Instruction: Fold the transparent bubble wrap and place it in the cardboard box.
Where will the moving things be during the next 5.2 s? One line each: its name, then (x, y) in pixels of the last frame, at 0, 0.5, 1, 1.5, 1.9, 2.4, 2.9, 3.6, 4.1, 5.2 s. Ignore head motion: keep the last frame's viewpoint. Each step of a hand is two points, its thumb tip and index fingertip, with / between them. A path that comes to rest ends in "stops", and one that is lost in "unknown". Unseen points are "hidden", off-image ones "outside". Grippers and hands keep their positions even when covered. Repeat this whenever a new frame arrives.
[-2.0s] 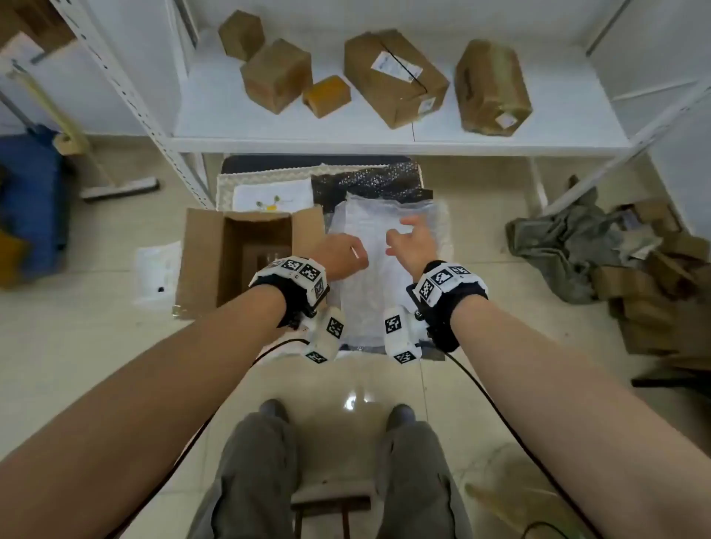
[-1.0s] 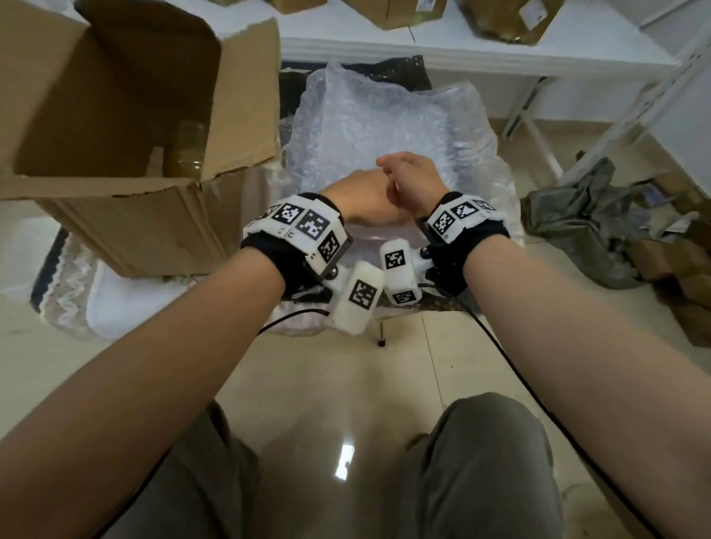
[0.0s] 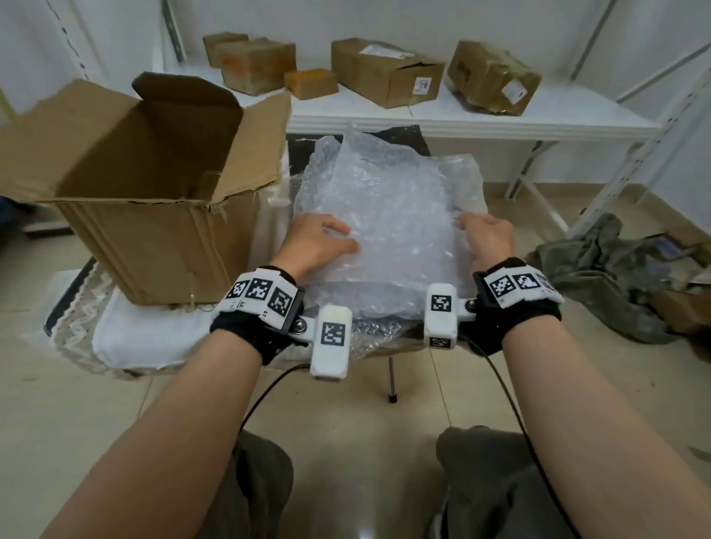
transparent bubble wrap sheet: (391, 217) (387, 209) (397, 204) (420, 192) (415, 190) (414, 207) (415, 221) (414, 211) (409, 186) (473, 195)
left hand: (362, 244)/(351, 228) (330, 266)/(348, 223) (344, 213)/(337, 224) (339, 190)/(332, 202) (345, 225)/(334, 216) (348, 214)/(342, 217) (354, 254)/(352, 234) (350, 210)/(324, 209) (378, 192)/(379, 198) (439, 212)/(445, 205)
right hand: (457, 212)/(452, 218) (451, 201)/(451, 204) (505, 204)/(481, 206) (479, 236)/(477, 222) (481, 210)/(477, 217) (476, 224)/(486, 214) (475, 240)/(479, 237) (484, 225)/(481, 238) (477, 223)/(467, 216) (500, 195)/(492, 195)

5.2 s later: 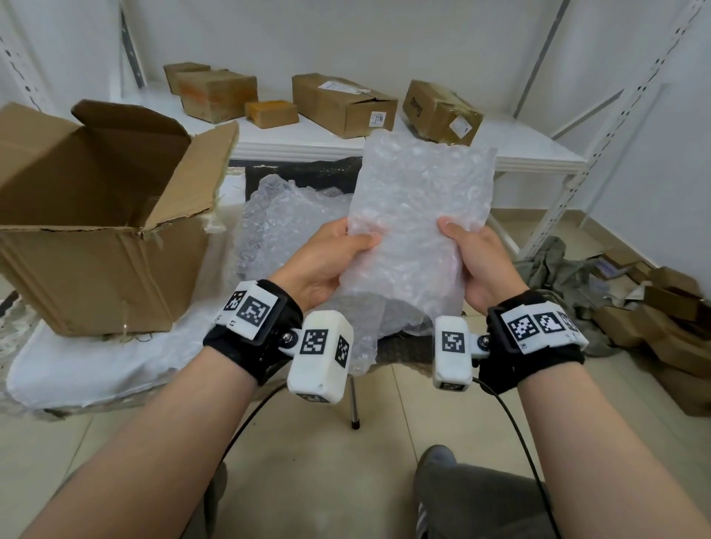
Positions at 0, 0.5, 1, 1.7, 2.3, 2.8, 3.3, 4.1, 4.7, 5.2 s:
transparent bubble wrap sheet: (417, 222) (373, 132) (233, 71) (184, 72) (116, 97) (114, 172) (176, 207) (163, 211) (138, 203) (91, 220)
amber glass cup: (139, 215) (139, 215) (139, 215) (139, 215) (139, 215) hidden hidden hidden (66, 143) (55, 132)
open cardboard box: (102, 222) (102, 222) (102, 222) (78, 241) (86, 246) stops
left hand: (380, 238)/(386, 232) (310, 140)/(313, 142) (101, 156)/(123, 165) (118, 268)/(112, 258) (30, 119)/(67, 93) (38, 123)/(32, 128) (110, 201)/(144, 195) (109, 216)/(113, 216) (77, 110)/(74, 109) (55, 89)/(64, 88)
right hand: (437, 223)/(431, 222) (392, 154)/(393, 156) (258, 103)/(241, 82) (204, 94)/(201, 91) (174, 117)/(157, 116) (168, 77)/(167, 131) (212, 161)/(169, 165) (170, 169)/(166, 170) (130, 146)/(163, 149) (108, 197)/(120, 205)

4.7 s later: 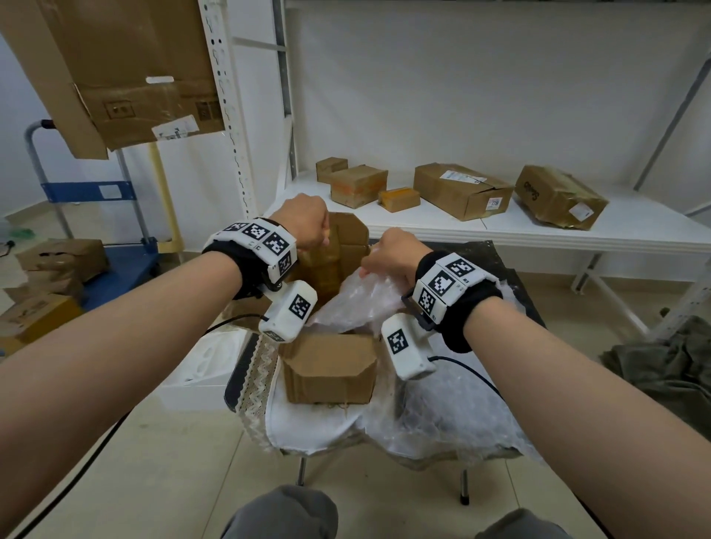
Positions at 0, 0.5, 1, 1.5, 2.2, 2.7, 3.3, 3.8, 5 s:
transparent bubble wrap sheet: (358, 302) (327, 312) (330, 324) (331, 323) hidden hidden (361, 307) hidden hidden
amber glass cup: (320, 261) (314, 254) (321, 263) (324, 266) (332, 292) (338, 313) hidden hidden (341, 305)
left hand: (325, 239)/(323, 238) (316, 227)/(317, 224) (323, 238)/(326, 234) (327, 241)/(328, 236) (325, 259)/(324, 264) (325, 300)/(327, 302) (338, 331)/(364, 334) unknown
right hand: (360, 266)/(373, 263) (339, 297)/(338, 298) (334, 299)/(347, 289) (352, 326)/(357, 316) (353, 266)/(356, 243) (336, 304)/(340, 292) (366, 288)/(370, 275) (375, 292)/(372, 281) (372, 293)/(372, 283)

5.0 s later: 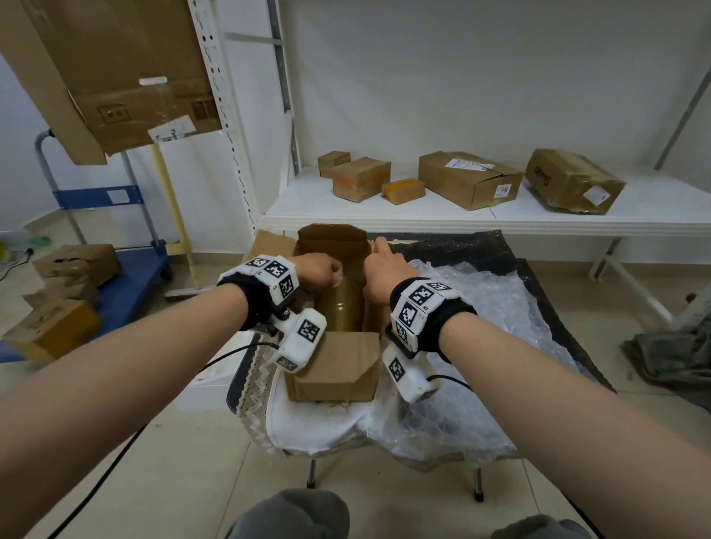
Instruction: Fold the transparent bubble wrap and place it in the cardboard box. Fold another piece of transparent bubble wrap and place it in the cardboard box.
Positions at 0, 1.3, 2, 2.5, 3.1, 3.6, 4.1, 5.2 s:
transparent bubble wrap sheet: (472, 361) (472, 361) (472, 361) (472, 361) (472, 361) (481, 339) (498, 331) (507, 362)
amber glass cup: (340, 303) (330, 317) (331, 310) stops
left hand: (333, 275)/(335, 287) (320, 311)/(343, 304) (411, 268)/(402, 267) (496, 344)/(484, 334) (497, 384)/(482, 366) (462, 358)/(442, 317) (433, 321)/(435, 317) (423, 311)/(435, 327)
right hand: (373, 291)/(372, 280) (366, 282)/(364, 276) (421, 255)/(413, 257) (488, 313)/(492, 316) (508, 342)/(507, 339) (510, 340)/(515, 323) (543, 347)/(528, 336) (570, 337)/(551, 351)

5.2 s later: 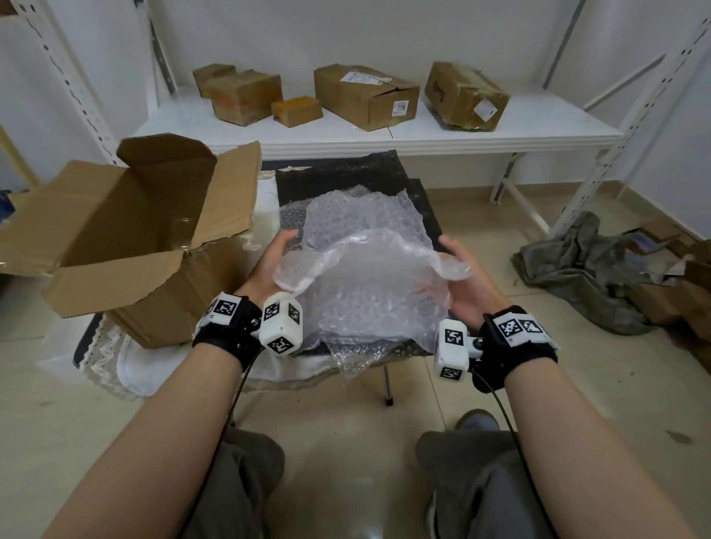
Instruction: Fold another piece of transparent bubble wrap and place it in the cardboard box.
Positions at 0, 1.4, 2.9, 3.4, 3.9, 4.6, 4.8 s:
transparent bubble wrap sheet: (372, 272) (376, 252) (382, 239) (384, 231) (381, 223) (392, 218) (391, 220)
left hand: (298, 234)/(311, 249) (316, 235)/(296, 215) (360, 235)/(356, 236) (378, 261)/(376, 248) (365, 243)/(362, 243) (339, 216)/(363, 218) (349, 234)/(355, 226)
right hand: (434, 242)/(420, 258) (414, 260)/(405, 260) (392, 245)/(396, 232) (391, 232)/(384, 235) (389, 231)/(384, 250) (400, 231)/(392, 229) (400, 233)/(389, 231)

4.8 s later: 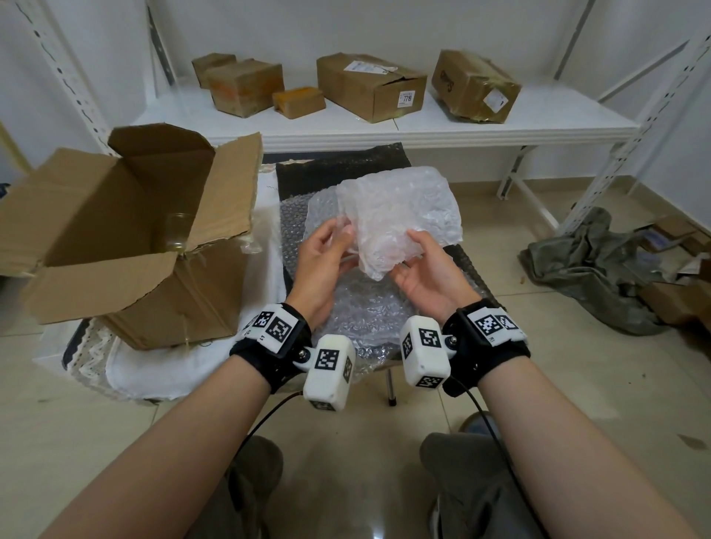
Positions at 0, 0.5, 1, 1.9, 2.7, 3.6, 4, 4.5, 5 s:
transparent bubble wrap sheet: (398, 217) (388, 212) (388, 216) (404, 215) (167, 80) (145, 153) (147, 157) (137, 148) (145, 162)
left hand: (352, 230)/(358, 223) (369, 256)/(365, 241) (389, 245)/(389, 255) (389, 239)/(388, 232) (145, 151)/(152, 134) (138, 183)/(121, 155) (133, 157)/(88, 133) (163, 204)/(164, 197) (121, 193)/(96, 181)
right hand: (406, 230)/(394, 227) (402, 223)/(391, 217) (385, 246)/(381, 252) (437, 222)/(444, 214) (220, 91)/(244, 84) (173, 144)/(167, 114) (170, 193)/(196, 165) (114, 188)/(167, 134) (177, 165)/(197, 159)

